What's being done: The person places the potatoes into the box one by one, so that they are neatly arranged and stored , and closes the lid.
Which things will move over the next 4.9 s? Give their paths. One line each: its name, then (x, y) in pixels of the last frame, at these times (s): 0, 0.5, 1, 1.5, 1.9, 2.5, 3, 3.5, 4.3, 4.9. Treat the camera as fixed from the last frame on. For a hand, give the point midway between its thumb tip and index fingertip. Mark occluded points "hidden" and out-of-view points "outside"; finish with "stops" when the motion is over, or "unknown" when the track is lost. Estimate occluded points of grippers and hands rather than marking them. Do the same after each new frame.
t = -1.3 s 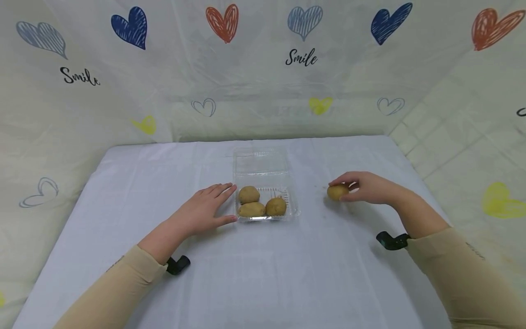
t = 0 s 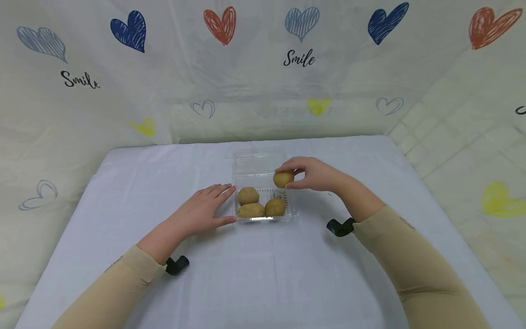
small round potato: (284, 179) (274, 187) (272, 190) stops
right hand: (288, 181) (277, 190) (274, 193) (274, 193) (274, 193) (278, 190) (282, 183) (291, 176) (297, 168) (295, 167)

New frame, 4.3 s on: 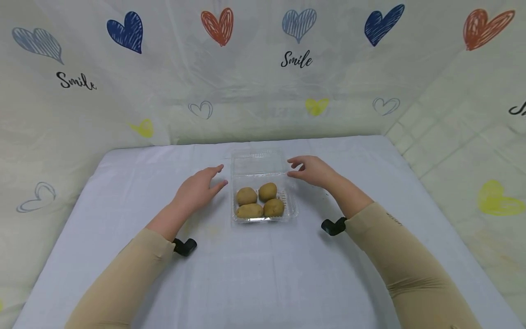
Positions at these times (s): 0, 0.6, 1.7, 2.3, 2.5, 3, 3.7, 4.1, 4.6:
left hand: (232, 174) (238, 170) (237, 161) (234, 152) (233, 150) (233, 149) (235, 173) (236, 198) (236, 214)
right hand: (295, 169) (293, 168) (297, 161) (299, 153) (299, 151) (301, 150) (306, 171) (307, 191) (308, 204)

